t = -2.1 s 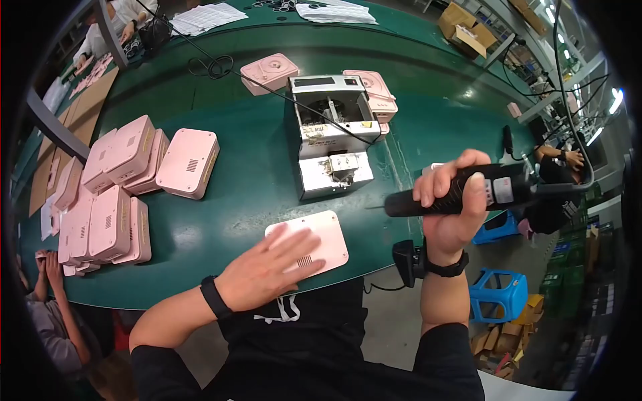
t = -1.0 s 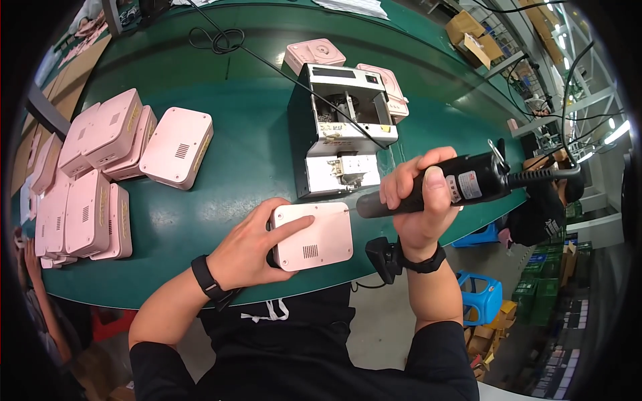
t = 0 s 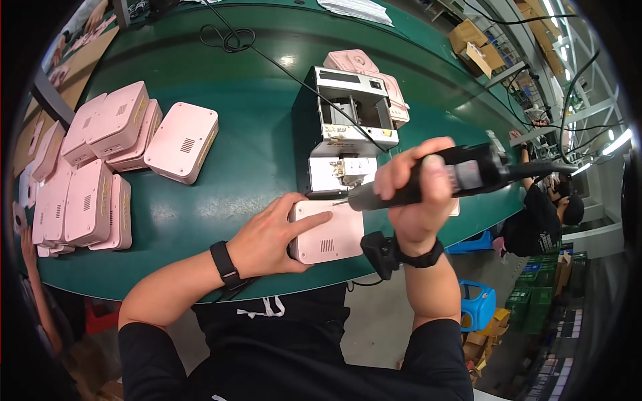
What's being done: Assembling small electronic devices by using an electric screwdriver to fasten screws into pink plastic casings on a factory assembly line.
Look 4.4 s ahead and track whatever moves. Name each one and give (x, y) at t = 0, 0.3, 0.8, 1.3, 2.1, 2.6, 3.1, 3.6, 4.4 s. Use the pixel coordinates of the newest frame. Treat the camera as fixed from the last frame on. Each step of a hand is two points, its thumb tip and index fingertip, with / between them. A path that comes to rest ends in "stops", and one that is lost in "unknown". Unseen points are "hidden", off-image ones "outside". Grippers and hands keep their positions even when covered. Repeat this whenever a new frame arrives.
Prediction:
black electric screwdriver: (433, 177) (430, 181) (449, 157) (437, 197) (468, 203) (439, 195) (431, 178) (453, 154) (447, 240)
pink plastic casing: (327, 231) (327, 231) (343, 233) (344, 231) (336, 234) (323, 231) (318, 226) stops
left hand: (305, 261)/(330, 216) (306, 263)/(331, 216) (321, 263)/(346, 217) (321, 262)/(344, 218) (316, 267)/(338, 221) (298, 270)/(318, 217) (295, 263)/(313, 211) (288, 263)/(310, 220) (285, 257)/(310, 214)
right hand: (434, 159)/(420, 148) (432, 165)/(418, 156) (457, 135)/(440, 125) (456, 190)/(429, 162) (476, 188)/(464, 171) (440, 180)/(438, 176) (426, 161)/(426, 159) (451, 133)/(441, 125) (452, 234)/(438, 216)

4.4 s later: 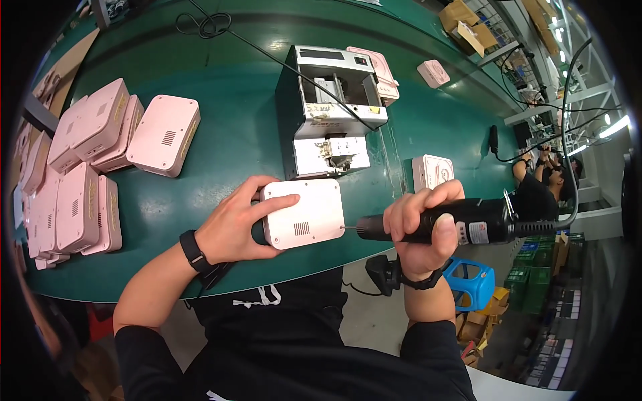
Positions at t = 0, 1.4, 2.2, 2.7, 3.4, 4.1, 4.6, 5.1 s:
black electric screwdriver: (441, 223) (446, 177) (403, 235) (418, 219) (438, 200) (337, 284) (475, 242) (471, 240)
pink plastic casing: (303, 213) (304, 214) (310, 215) (309, 195) (308, 207) (321, 204) (259, 224) (311, 35)
left hand: (275, 245)/(297, 200) (275, 247)/(295, 203) (282, 240)/(301, 196) (280, 233)/(299, 189) (281, 243)/(296, 197) (287, 244)/(302, 196) (226, 250)/(234, 214) (241, 134)/(224, 98)
right hand: (446, 216)/(431, 197) (468, 158)/(436, 139) (411, 245)/(398, 205) (406, 249)/(392, 207) (461, 191)/(431, 161) (326, 319)/(339, 242) (527, 244)/(494, 210) (494, 238)/(472, 211)

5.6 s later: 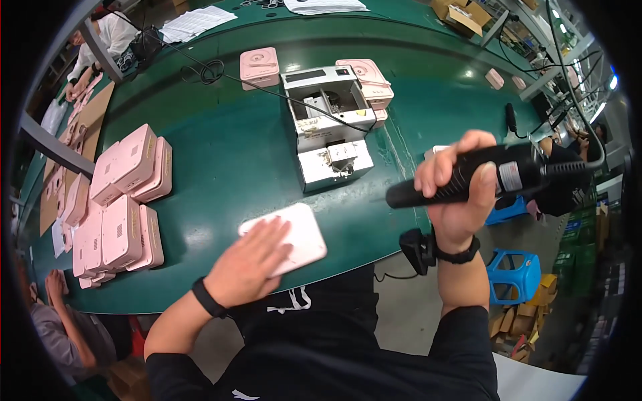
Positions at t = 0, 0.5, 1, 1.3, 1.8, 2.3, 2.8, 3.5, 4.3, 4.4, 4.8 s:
black electric screwdriver: (469, 176) (427, 141) (416, 152) (404, 148) (422, 158) (423, 153) (417, 151) (415, 155) (408, 138) (398, 141) (392, 144)
pink plastic casing: (285, 241) (320, 226) (320, 225) (320, 222) (324, 224) (325, 226) (323, 226) (321, 225) (329, 218) stops
left hand: (276, 270)/(290, 236) (306, 260)/(316, 218) (305, 260)/(318, 216) (309, 264)/(320, 221) (309, 261)/(319, 216) (307, 258)/(313, 213) (309, 259)/(317, 216) (308, 261)/(317, 218) (316, 252)/(328, 208) stops
right hand: (483, 161)/(463, 141) (409, 117)/(398, 113) (410, 142)/(402, 131) (392, 159)/(395, 141) (401, 150)/(406, 136) (402, 140)/(402, 132) (399, 135)/(400, 126) (401, 147)/(398, 138) (401, 118)/(391, 111) (383, 126)/(377, 119) (377, 128)/(373, 122)

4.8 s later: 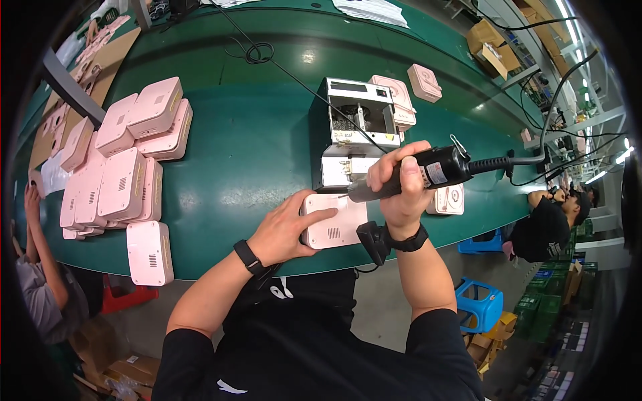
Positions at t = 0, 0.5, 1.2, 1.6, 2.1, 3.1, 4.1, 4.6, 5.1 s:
black electric screwdriver: (413, 173) (433, 152) (397, 178) (404, 183) (435, 170) (424, 216) (412, 234) (396, 240) (436, 166)
pink plastic casing: (335, 221) (347, 219) (343, 219) (343, 221) (323, 216) stops
left hand: (314, 248)/(335, 211) (329, 247)/(349, 211) (329, 247)/(350, 212) (322, 248)/(343, 213) (302, 242)/(321, 206) stops
right hand: (405, 158)/(401, 150) (434, 139)/(424, 132) (383, 172)/(381, 157) (394, 174)/(392, 158) (441, 154)/(428, 145) (419, 211)/(413, 197) (419, 237)/(407, 205) (386, 246)/(387, 216) (446, 147)/(434, 135)

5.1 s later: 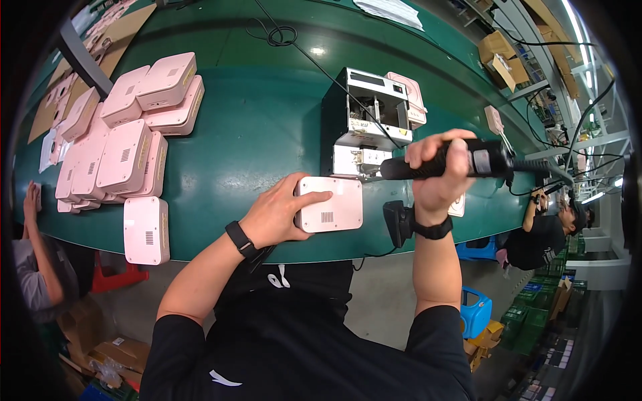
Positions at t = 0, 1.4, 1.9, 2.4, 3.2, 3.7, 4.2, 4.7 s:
black electric screwdriver: (447, 162) (424, 247) (439, 242) (433, 212) (443, 189) (426, 190) (447, 159) (430, 171)
pink plastic casing: (329, 204) (309, 214) (261, 50) stops
pink plastic casing: (146, 231) (146, 231) (146, 231) (200, 253) (325, 211) (324, 213) (338, 213) (341, 212)
left hand: (307, 229)/(328, 196) (307, 227)/(309, 193) (253, 173)/(243, 137) (210, 278)/(193, 246) (306, 238)/(324, 196) (306, 240)/(324, 199) (321, 238)/(338, 199) unknown
right hand: (459, 145)/(448, 133) (453, 254)/(431, 220) (461, 233)/(449, 219) (431, 196)/(434, 190) (442, 171)/(438, 163) (421, 176)/(418, 172) (457, 140)/(449, 134) (428, 152)/(420, 144)

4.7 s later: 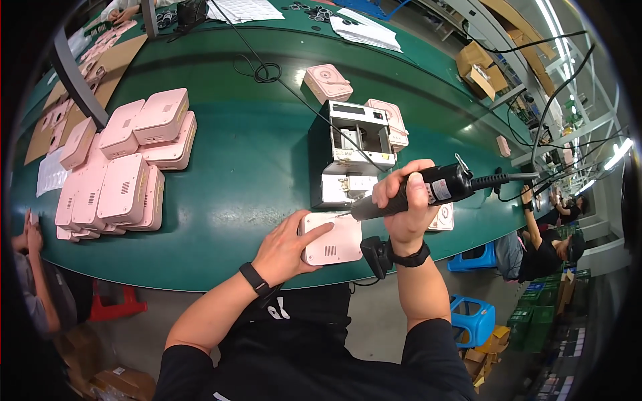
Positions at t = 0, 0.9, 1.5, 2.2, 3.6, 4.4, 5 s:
black electric screwdriver: (415, 191) (428, 174) (391, 195) (381, 194) (408, 234) (401, 255) (384, 253)
pink plastic casing: (335, 238) (340, 238) (339, 237) (337, 237) hidden (308, 233) (308, 233)
right hand: (412, 175)/(404, 167) (426, 158)/(421, 153) (381, 185)/(377, 171) (374, 182)/(372, 174) (400, 226)/(396, 216) (401, 254)/(392, 227) (377, 255)/(373, 229)

